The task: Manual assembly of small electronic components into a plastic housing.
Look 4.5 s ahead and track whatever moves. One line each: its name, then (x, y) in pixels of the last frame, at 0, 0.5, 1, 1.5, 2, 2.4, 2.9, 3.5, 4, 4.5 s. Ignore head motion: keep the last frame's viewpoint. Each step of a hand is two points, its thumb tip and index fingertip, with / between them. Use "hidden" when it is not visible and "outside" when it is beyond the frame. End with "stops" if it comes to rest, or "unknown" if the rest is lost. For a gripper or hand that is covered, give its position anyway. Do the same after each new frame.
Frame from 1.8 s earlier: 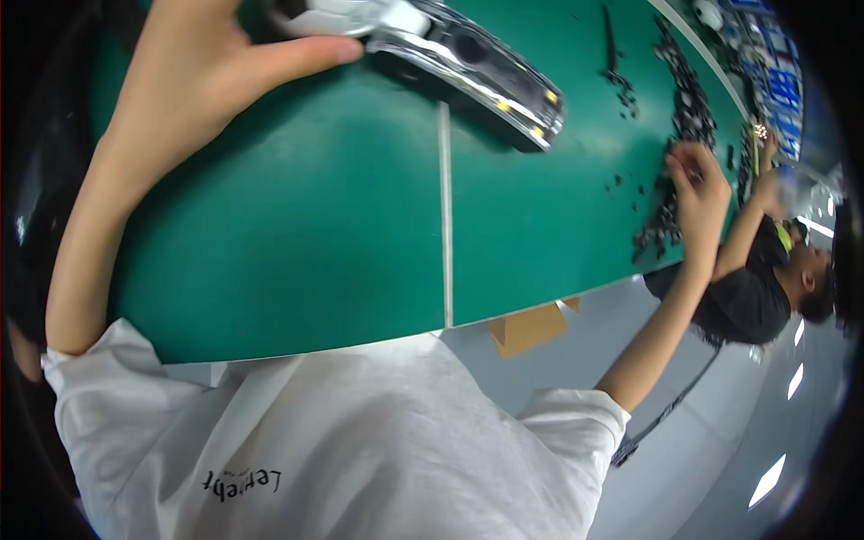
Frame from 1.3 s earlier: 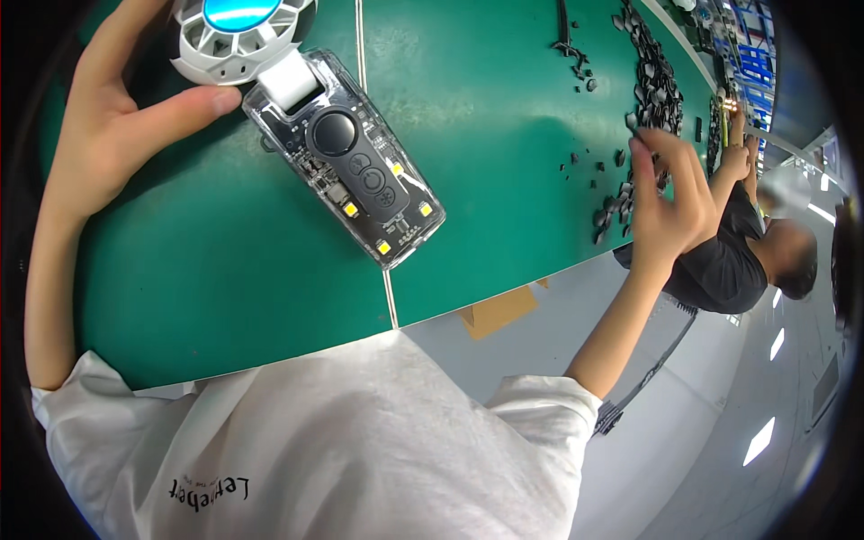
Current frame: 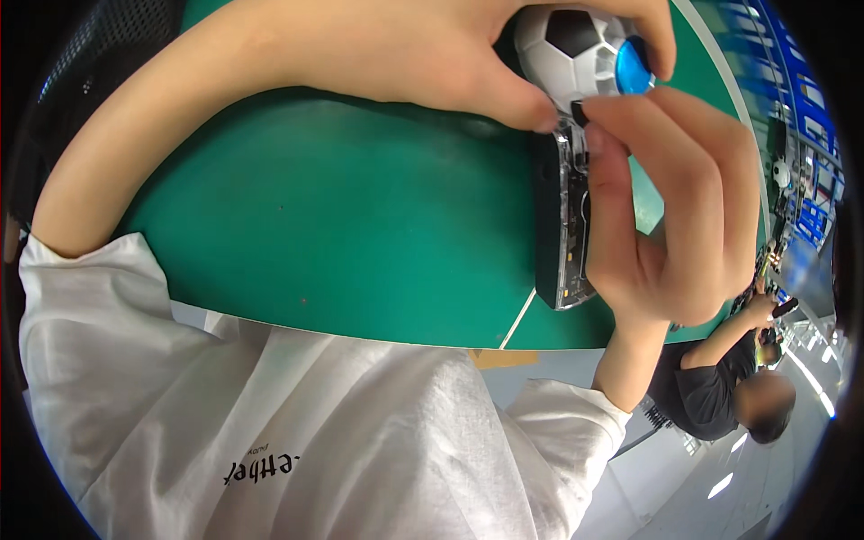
soccer-ball handheld fan with clear handle: (574, 142) (610, 154) (607, 146) (606, 161) (607, 141) (699, 4) (736, 47) hidden hidden hidden
soccer-ball handheld fan with clear handle: hidden hidden hidden hidden (750, 49) (750, 49) (764, 115) (681, 211) (677, 189) (659, 183)
small black pentagon panel: (579, 112) (621, 135) (608, 120) (597, 118) hidden hidden hidden hidden hidden hidden
left hand: (528, 122)/(577, 40) (603, 155)/(671, 87) (592, 134)/(664, 67) (550, 131)/(619, 66) (548, 99)/(643, 55) (540, 83)/(601, 61) (541, 85)/(588, 61) (513, 139)/(591, 94) (497, 126)/(608, 101) (493, 124)/(594, 100)
right hand: (613, 135)/(613, 116) (624, 145)/(643, 145) (611, 133)/(641, 133) (598, 126)/(646, 122) (564, 175)/(621, 104) (686, 6)/(697, 9) (730, 115)/(745, 113) (736, 208)/(740, 197) (721, 190)/(718, 194) (715, 203)/(716, 195)

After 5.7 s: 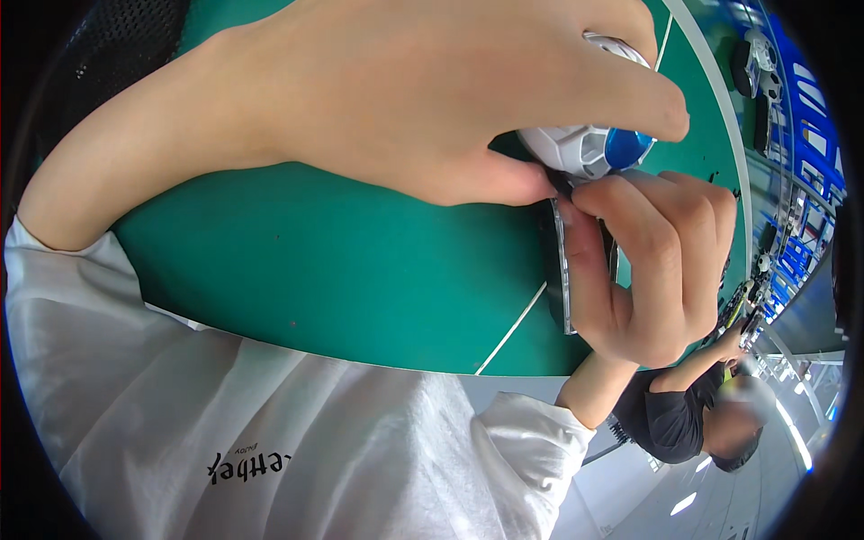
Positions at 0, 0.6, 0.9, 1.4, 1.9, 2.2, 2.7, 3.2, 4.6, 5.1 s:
soccer-ball handheld fan with clear handle: (574, 182) (567, 177) (576, 176) (601, 188) (660, 221) (693, 243) (741, 225) (672, 181) (674, 173) (704, 142)
small black pentagon panel: (562, 185) (577, 190) (582, 177) (558, 161) (486, 104) (526, 63) (554, 65) (537, 76) hidden hidden
small black pentagon panel: hidden hidden hidden hidden hidden hidden (734, 220) (689, 294) (617, 204) (642, 178)
left hand: (397, 46)/outside (410, 45)/outside (429, 38)/outside (514, 94)/(581, 16) unknown
right hand: (571, 209)/(589, 190) (581, 226)/(590, 229) (585, 192)/(605, 199) (578, 169)/(619, 161) (566, 125)/(593, 125) (750, 226)/(757, 206) (733, 225)/(740, 217) (676, 294)/(697, 305) (608, 213)/(648, 202) (639, 203)/(673, 190)

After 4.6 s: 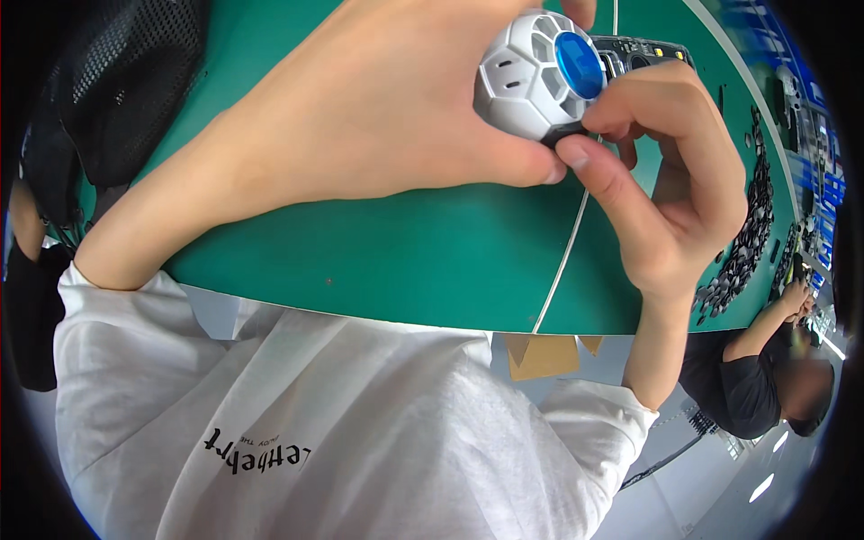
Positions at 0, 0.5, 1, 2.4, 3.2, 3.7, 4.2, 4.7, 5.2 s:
soccer-ball handheld fan with clear handle: (574, 74) (582, 42) (544, 40) (581, 75) (629, 95) (624, 106) (627, 113) (636, 114) (611, 98)
small black pentagon panel: (564, 132) (577, 98) (530, 99) hidden hidden hidden hidden hidden hidden
small black pentagon panel: hidden hidden hidden (783, 169) (731, 217) (688, 202) (646, 175) (645, 171) (604, 131)
left hand: (538, 155)/(561, 61) (563, 130)/(595, 25) (527, 154)/(576, 21) (514, 176)/(597, 103) (574, 153)/(662, 80) (599, 159)/(661, 76) (587, 150)/(656, 80) (613, 170)/(674, 100) (606, 182)/(655, 54)
right hand: (565, 144)/(589, 118) (590, 125)/(609, 97) (558, 112)/(593, 76) (779, 167)/(798, 178) (704, 237)/(734, 196) (683, 238)/(700, 185) (634, 207)/(656, 167) (637, 195)/(679, 113) (611, 151)/(652, 89)

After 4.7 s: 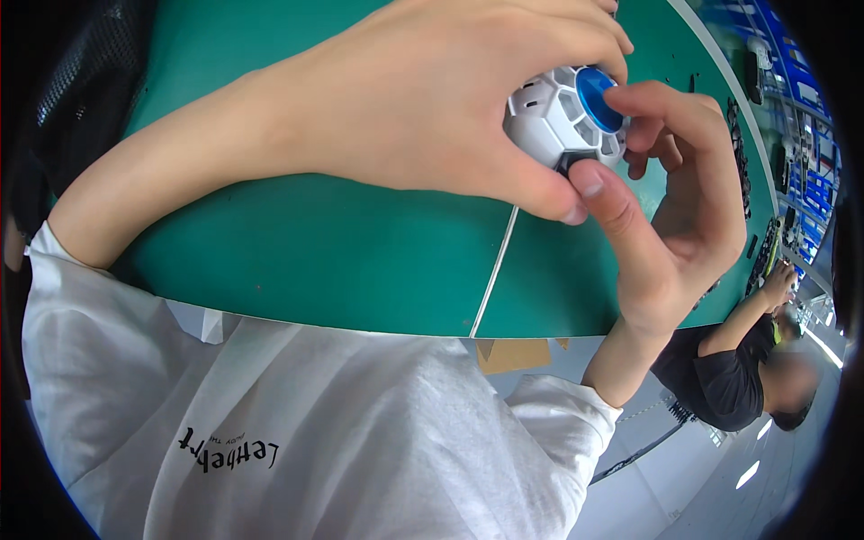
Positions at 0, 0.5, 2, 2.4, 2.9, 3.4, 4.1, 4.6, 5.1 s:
soccer-ball handheld fan with clear handle: (567, 108) (539, 95) (541, 70) (555, 86) (648, 94) (668, 87) (621, 60) (608, 68) (612, 69)
small black pentagon panel: (575, 161) (528, 126) (546, 156) (567, 156) hidden hidden hidden hidden hidden
small black pentagon panel: hidden hidden (718, 151) (709, 139) (643, 122) (662, 121) (618, 104) (622, 105) (635, 104)
left hand: (546, 164)/(606, 90) (535, 175)/(592, 49) (469, 146)/(589, 86) (513, 142)/(592, 90) (627, 147)/(621, 89) (670, 136)/(643, 81) (616, 107)/(655, 59) (605, 101)/(631, 65) (622, 84)/(654, 53)
right hand: (570, 185)/(606, 101) (543, 146)/(575, 80) (718, 156)/(720, 149) (703, 145)/(707, 131) (650, 155)/(668, 142) (669, 135)/(690, 110) (659, 114)/(687, 76) (722, 144)/(723, 140) (721, 147)/(721, 138)

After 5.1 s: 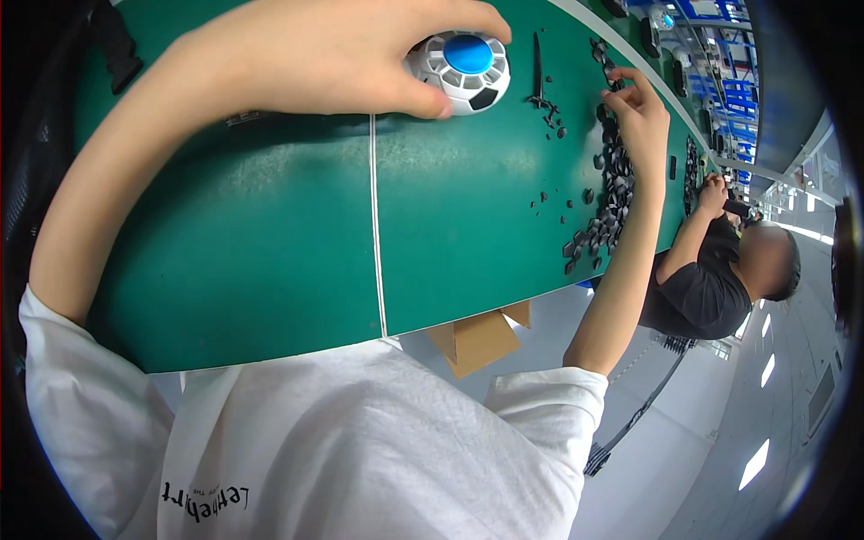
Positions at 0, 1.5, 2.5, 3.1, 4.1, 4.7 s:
soccer-ball handheld fan with clear handle: (448, 74) (483, 108) (485, 118) outside hidden hidden
soccer-ball handheld fan with clear handle: hidden hidden outside outside (420, 133) (427, 135)
small black pentagon panel: (610, 85) (529, 114) hidden hidden hidden hidden
left hand: (459, 87)/(491, 38) (536, 115)/(558, 99) (507, 103)/(542, 71) outside (474, 134)/(507, 98) (403, 160)/(465, 102)
right hand: (608, 94)/(607, 84) (531, 119)/(570, 92) (523, 128)/(536, 68) (637, 197)/(652, 168) (615, 65)/(615, 65) (642, 157)/(649, 147)

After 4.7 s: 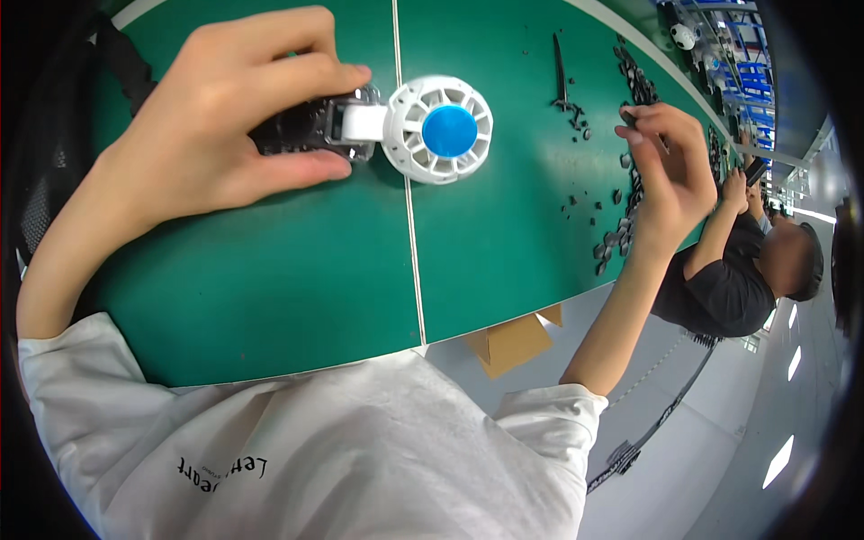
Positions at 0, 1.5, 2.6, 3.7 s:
soccer-ball handheld fan with clear handle: (365, 126) (442, 133) (460, 128) (456, 121)
small black pentagon panel: (628, 116) (509, 140) (549, 131) (523, 111)
left hand: (308, 155)/(360, 85) (493, 137)/(502, 104) (521, 150)/(532, 126) (519, 133)/(518, 117)
right hand: (634, 135)/(639, 120) (521, 142)/(557, 93) (544, 137)/(559, 133) (524, 118)/(564, 105)

